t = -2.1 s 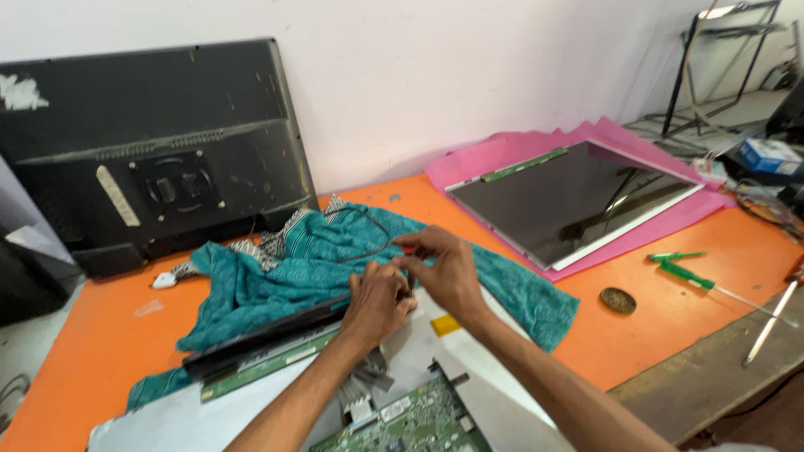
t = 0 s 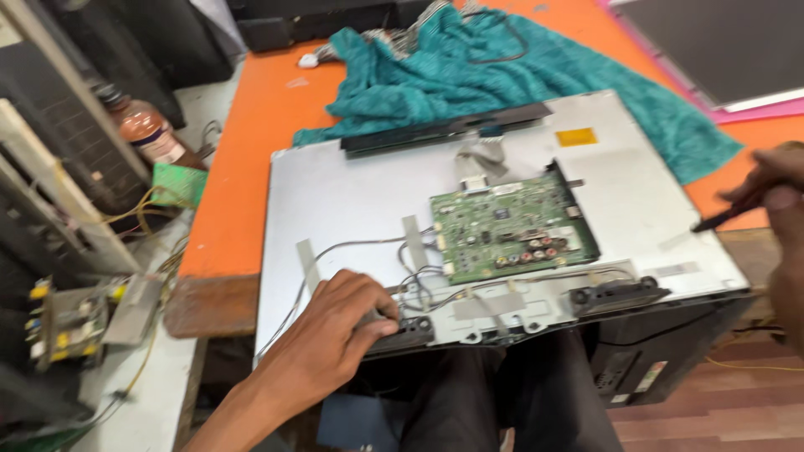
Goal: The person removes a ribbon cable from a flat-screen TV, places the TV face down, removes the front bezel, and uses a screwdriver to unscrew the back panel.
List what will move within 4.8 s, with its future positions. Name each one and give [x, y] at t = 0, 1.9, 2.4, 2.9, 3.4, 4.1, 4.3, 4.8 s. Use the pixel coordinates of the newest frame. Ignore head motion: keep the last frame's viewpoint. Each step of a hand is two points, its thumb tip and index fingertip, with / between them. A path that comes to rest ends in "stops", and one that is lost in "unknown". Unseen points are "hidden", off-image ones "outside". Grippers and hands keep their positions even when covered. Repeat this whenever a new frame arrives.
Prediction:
red and black screwdriver: hidden hidden hidden hidden [686, 310] [682, 303] [722, 292] [664, 220]
flat-screen TV panel with circuit board: [484, 220] [455, 230] [462, 220] [469, 222] [465, 232] stops
left hand: [391, 327]/[385, 318] [225, 342]/[224, 283] [262, 312]/[270, 283] [288, 273]/[290, 215] [316, 260]/[261, 192] [409, 231]/[442, 197] [398, 225]/[444, 199] [409, 219]/[437, 203]

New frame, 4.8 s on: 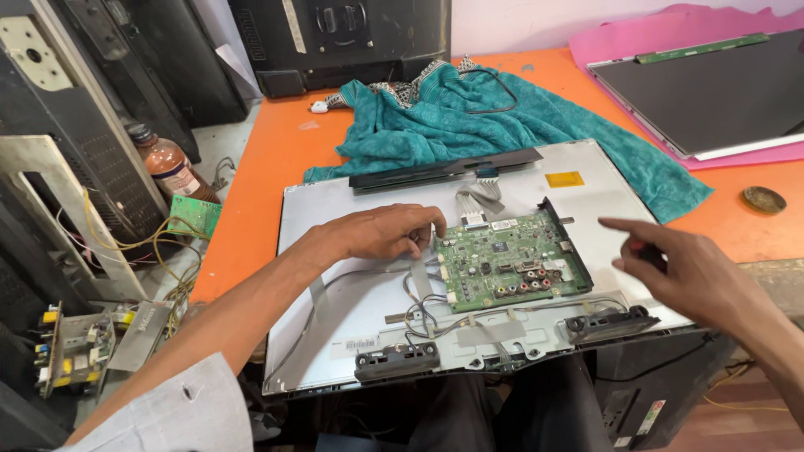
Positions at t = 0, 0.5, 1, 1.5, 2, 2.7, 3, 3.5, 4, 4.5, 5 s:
red and black screwdriver: [648, 255] [598, 235] [626, 236] stops
flat-screen TV panel with circuit board: [467, 257] [467, 257] [467, 257] [467, 257] [467, 257] [467, 257] [467, 257] [467, 257] [450, 266] [442, 264] [435, 262]
thin grey cable with white connector: [352, 272] [387, 271] [298, 332] [305, 328] [308, 320] [305, 327] stops
left hand: [414, 251]/[440, 236] [416, 259]/[414, 255] [417, 256]/[411, 244] [413, 255]/[411, 249] [400, 258]/[409, 253] [396, 268]/[407, 266] [412, 293]/[415, 285] [298, 276]/[309, 235] [293, 289]/[279, 228] [298, 288]/[265, 231] [297, 286]/[263, 233]
right hand: [614, 260]/[610, 221] [592, 230]/[587, 196] [450, 250]/[422, 242] [438, 260]/[432, 258] [450, 255]/[433, 258] [451, 260]/[440, 264] [452, 258]/[433, 260] [398, 268]/[382, 253] [337, 284]/[302, 286] [331, 259]/[317, 258] [330, 269]/[328, 264]

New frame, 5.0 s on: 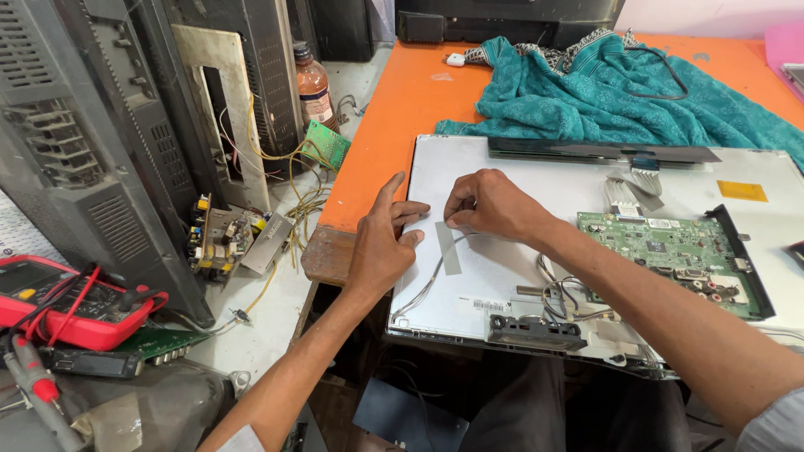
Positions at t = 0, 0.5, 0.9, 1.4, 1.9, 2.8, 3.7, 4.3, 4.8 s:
right hand: [453, 226]/[451, 220] [455, 222]/[454, 219] [460, 255]/[445, 247] [480, 269]/[458, 266] [479, 269]/[454, 269] [482, 270]/[460, 265] [475, 277]/[460, 259] [475, 276]/[465, 268] [463, 266]/[464, 253]

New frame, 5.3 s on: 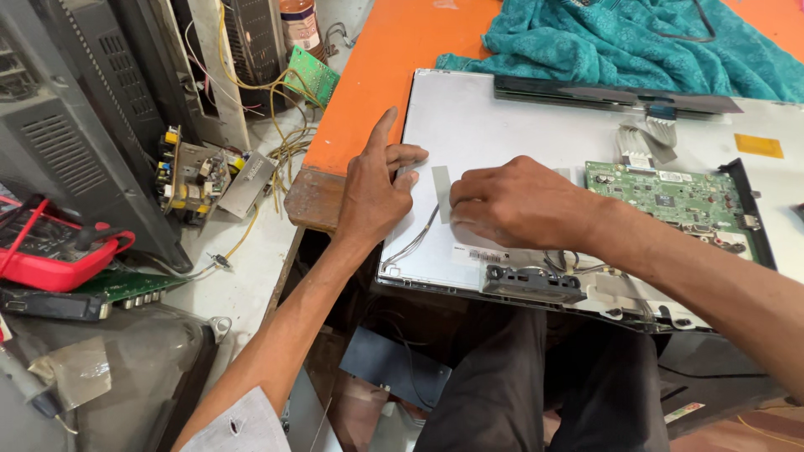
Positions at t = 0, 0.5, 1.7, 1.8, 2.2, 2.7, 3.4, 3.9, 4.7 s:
left hand: [414, 174]/[391, 109] [413, 175]/[391, 108] [430, 196]/[404, 107] [437, 216]/[417, 110] [431, 220]/[424, 113] [429, 224]/[430, 117] [432, 224]/[427, 115] [430, 225]/[432, 118] [432, 222]/[433, 118]

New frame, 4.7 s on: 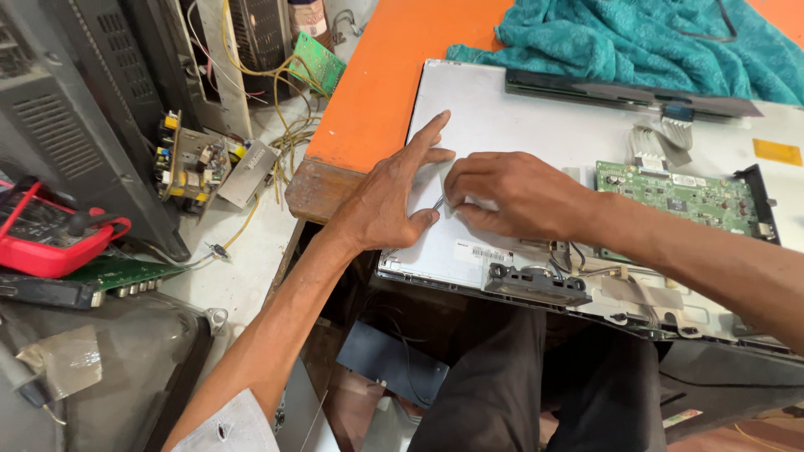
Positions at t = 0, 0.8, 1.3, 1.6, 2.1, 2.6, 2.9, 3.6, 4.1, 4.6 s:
thin grey cable with white connector: [438, 203] [438, 203] [438, 203] [438, 203] [438, 203] [438, 203] [438, 203] [438, 203] [438, 203] [460, 195]
left hand: [436, 219]/[441, 111] [436, 223]/[446, 110] [437, 224]/[447, 110] [434, 223]/[451, 113] [434, 223]/[446, 110] [434, 225]/[459, 111] [435, 227]/[456, 110] [434, 219]/[453, 109] [452, 209]/[435, 172] [425, 215]/[433, 194]
right hand: [464, 210]/[459, 200] [456, 220]/[459, 205] [459, 214]/[457, 201] [464, 215]/[457, 201] [457, 215]/[451, 210] [460, 213]/[456, 203] [464, 206]/[454, 197] [456, 157]/[457, 154] [458, 170]/[458, 161] [453, 164]/[460, 157]

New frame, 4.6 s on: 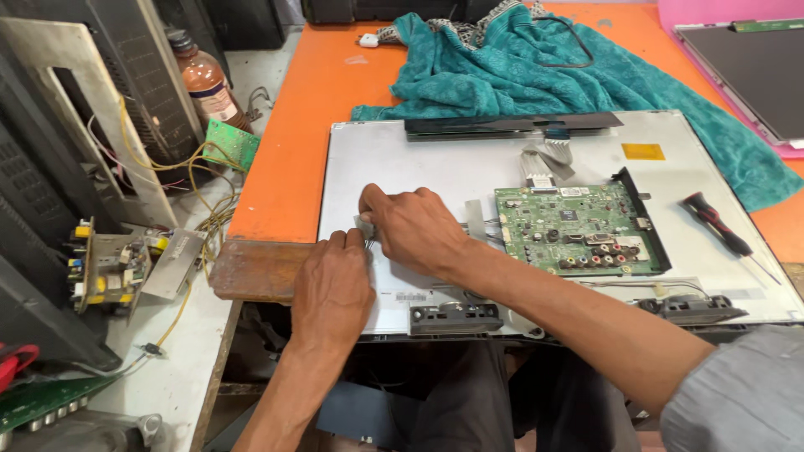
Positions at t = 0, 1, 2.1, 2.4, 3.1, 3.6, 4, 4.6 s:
thin grey cable with white connector: [371, 249] [420, 215] [480, 222] [476, 220] [475, 218] [458, 217] [438, 224] [388, 194]
grey tape strip: [364, 227] hidden hidden [383, 230] stops
left hand: [352, 270]/[356, 248] [409, 234]/[415, 201] [491, 220]/[467, 218] [487, 220]/[464, 215] [482, 215]/[481, 211] [467, 214]/[463, 212] [418, 224]/[423, 218] [459, 232]/[483, 210]
right hand: [368, 217]/[373, 209] [481, 188]/[462, 165] [511, 242]/[502, 191] [508, 242]/[502, 193] [509, 241]/[504, 192] [510, 241]/[507, 193] [511, 240]/[503, 190] [513, 235]/[495, 181]

